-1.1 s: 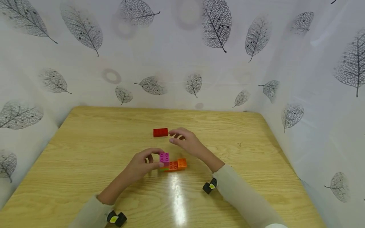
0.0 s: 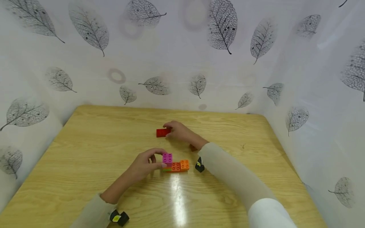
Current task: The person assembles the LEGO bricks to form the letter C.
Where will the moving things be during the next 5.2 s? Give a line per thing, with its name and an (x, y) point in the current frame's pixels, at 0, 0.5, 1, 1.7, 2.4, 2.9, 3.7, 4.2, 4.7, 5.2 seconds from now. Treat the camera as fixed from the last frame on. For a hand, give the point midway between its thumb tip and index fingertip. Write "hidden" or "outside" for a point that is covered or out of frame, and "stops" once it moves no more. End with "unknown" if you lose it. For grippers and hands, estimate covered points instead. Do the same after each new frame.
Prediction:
long red LEGO brick: (163, 132) (163, 133) (164, 133) (170, 131) (177, 145) (180, 152) (177, 156) stops
right hand: (164, 132) (163, 132) (164, 132) (169, 132) (178, 146) (180, 153) (177, 158) stops

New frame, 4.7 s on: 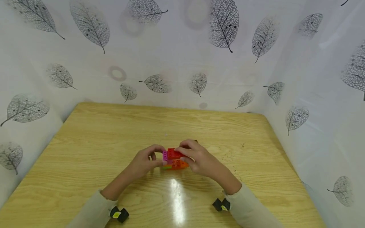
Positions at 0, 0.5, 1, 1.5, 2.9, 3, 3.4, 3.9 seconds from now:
right hand: (177, 156) (178, 156) (179, 153) (179, 153) (194, 143) (194, 143) (194, 143) (194, 147)

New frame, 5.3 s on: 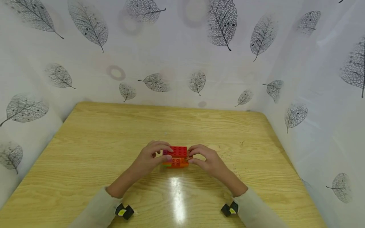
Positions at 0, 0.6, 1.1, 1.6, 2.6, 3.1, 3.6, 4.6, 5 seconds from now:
left hand: (172, 155) (172, 155) (172, 156) (172, 156) (172, 156) (171, 157) (171, 155) (164, 157) (165, 152)

